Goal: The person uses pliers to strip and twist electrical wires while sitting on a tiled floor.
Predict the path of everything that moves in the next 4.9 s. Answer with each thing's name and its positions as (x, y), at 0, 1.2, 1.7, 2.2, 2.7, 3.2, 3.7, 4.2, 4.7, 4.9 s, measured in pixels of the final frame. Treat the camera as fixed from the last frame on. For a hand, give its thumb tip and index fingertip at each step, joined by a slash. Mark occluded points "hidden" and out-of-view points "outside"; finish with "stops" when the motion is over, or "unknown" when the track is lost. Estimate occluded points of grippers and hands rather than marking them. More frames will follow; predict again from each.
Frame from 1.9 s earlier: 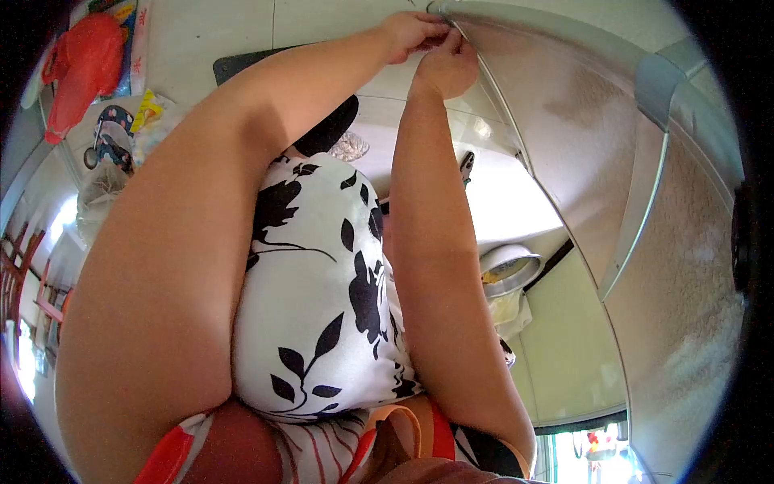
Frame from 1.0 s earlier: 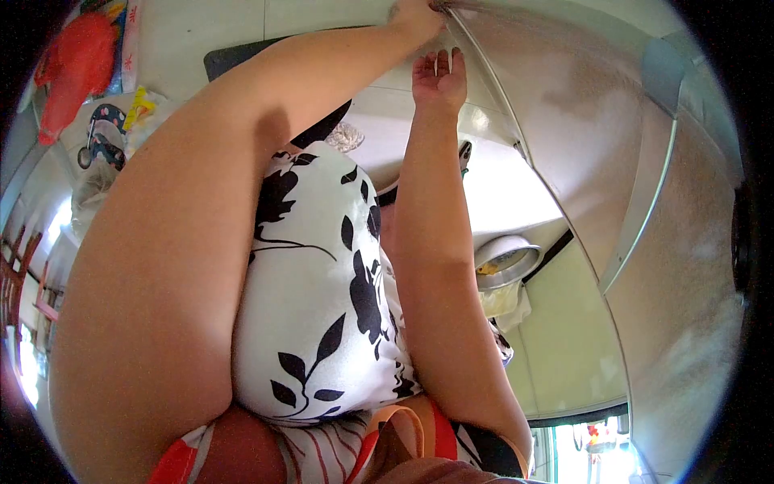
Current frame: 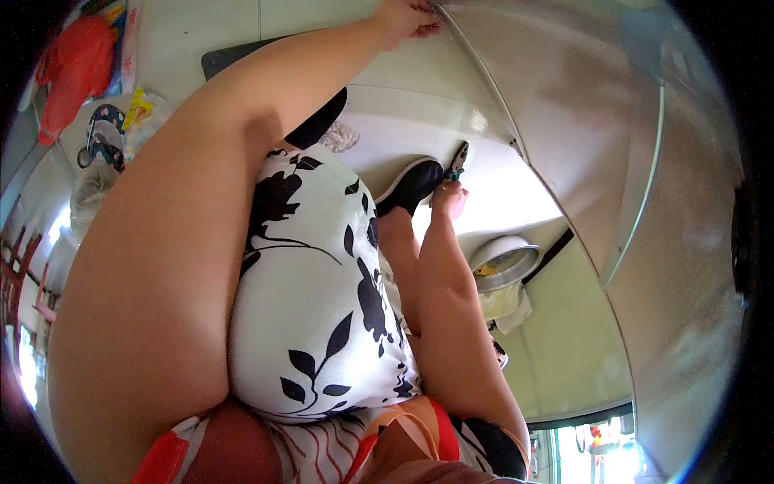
pliers with green and yellow handles: (456, 169) (424, 132) (420, 102) (413, 97) (423, 82) (423, 86) (422, 88) (378, 110) (368, 111) (368, 111)
right hand: (441, 183)/(448, 184) (418, 139)/(410, 140) (414, 114)/(405, 106) (405, 104)/(400, 96) (414, 90)/(409, 80) (412, 93)/(408, 86) (409, 94)/(406, 88) (375, 122)/(392, 112) (414, 47)/(441, 31) (417, 48)/(447, 33)

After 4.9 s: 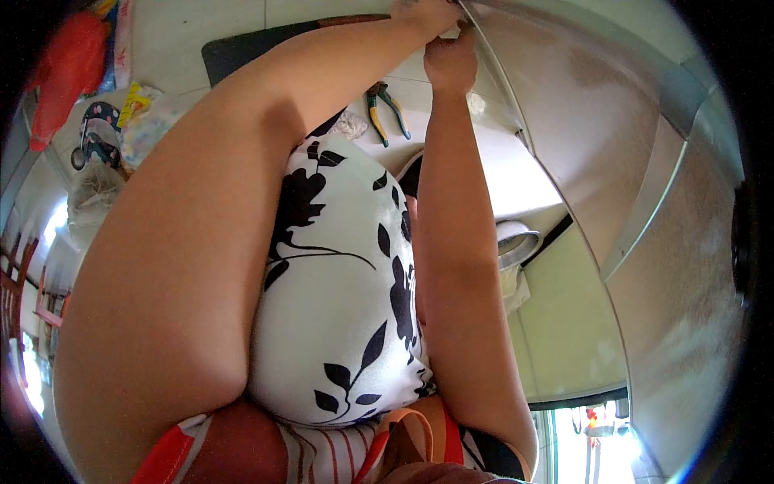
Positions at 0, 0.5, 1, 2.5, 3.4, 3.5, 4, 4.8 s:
pliers with green and yellow handles: (382, 104) (382, 104) (382, 104) (393, 109) (433, 60) (432, 60) (442, 55) (462, 69)
left hand: (456, 8)/(443, 5) (451, 7)/(441, 4) (439, 13)/(441, 10) (437, 11)/(425, 9) (438, 8)/(428, 7) (437, 9)/(428, 7) outside/(429, 1) (435, 12)/(449, 9)
right hand: (432, 40)/(461, 27) (426, 36)/(448, 18) (432, 31)/(445, 8) (396, 116)/(391, 108) (417, 73)/(429, 66) (417, 71)/(426, 65) (453, 54)/(432, 40) (447, 102)/(464, 78)

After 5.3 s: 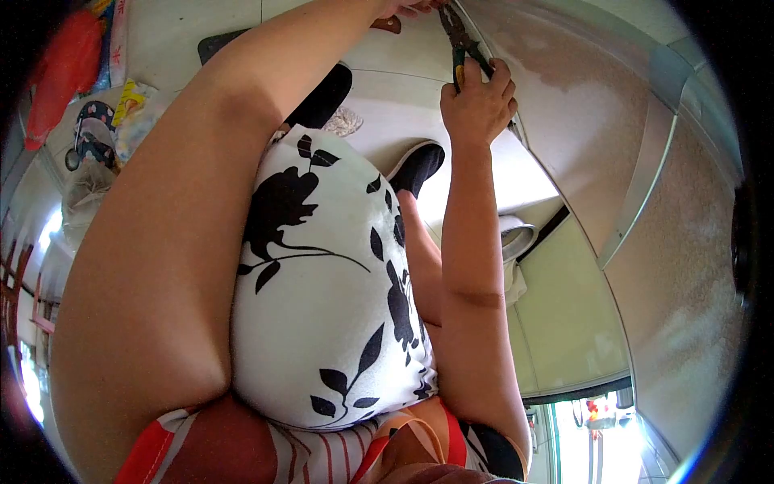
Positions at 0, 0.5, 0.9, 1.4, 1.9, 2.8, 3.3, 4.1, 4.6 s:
pliers with green and yellow handles: (464, 51) (453, 55) (456, 56) (468, 55) (444, 55) (444, 68) (472, 53) (472, 61) (465, 60)
right hand: (457, 87)/(468, 66) (439, 77)/(447, 65) (444, 76)/(450, 71) (462, 83)/(474, 72) (455, 62)/(443, 59) (419, 93)/(425, 76) (465, 86)/(476, 62) (461, 84)/(463, 75) (456, 91)/(468, 72)

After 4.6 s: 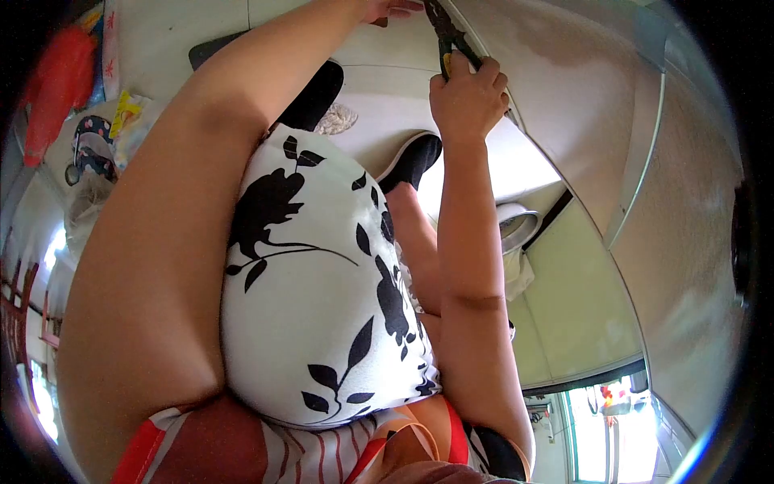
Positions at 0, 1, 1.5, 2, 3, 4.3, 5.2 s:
pliers with green and yellow handles: (452, 46) (439, 42) (436, 42) (438, 73) (428, 54) (438, 67) (444, 60)
left hand: outside outside outside outside outside (427, 1)/(419, 1) outside
right hand: (446, 78)/(456, 58) (428, 53)/(427, 64) (418, 60)/(427, 58) (420, 94)/(430, 82) (429, 59)/(418, 55) (419, 88)/(420, 82) (427, 80)/(433, 74)

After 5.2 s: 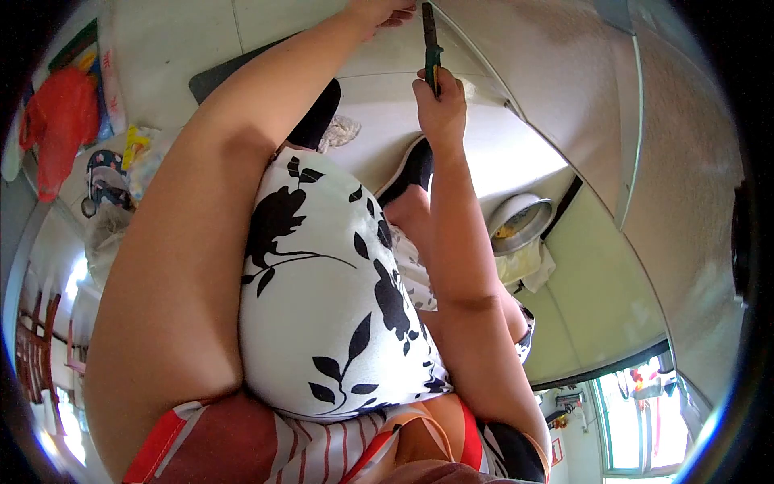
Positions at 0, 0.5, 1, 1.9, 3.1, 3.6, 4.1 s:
pliers with green and yellow handles: (433, 60) (390, 98) (382, 109) (373, 105) (375, 97) stops
left hand: outside outside outside/(402, 3) outside/(405, 2) outside outside outside
right hand: (419, 83)/(425, 76) (383, 125)/(393, 112) (382, 135)/(387, 121) (380, 126)/(379, 120) (378, 125)/(382, 112) stops

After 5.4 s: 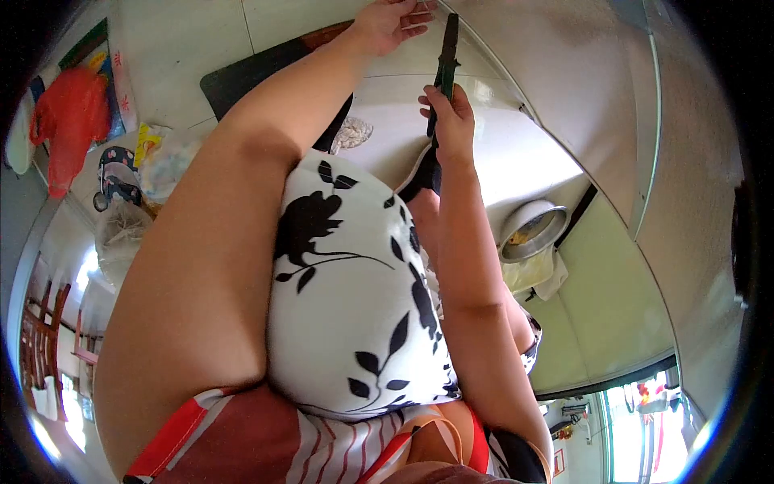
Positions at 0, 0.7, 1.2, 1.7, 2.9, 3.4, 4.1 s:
pliers with green and yellow handles: (445, 75) (424, 100) (424, 98) (416, 100) (410, 107) stops
right hand: (429, 89)/(430, 93) (412, 115)/(413, 119) (413, 113)/(413, 116) (404, 115)/(405, 120) (399, 123)/(401, 129) (401, 126)/(402, 129) (396, 130)/(401, 137)

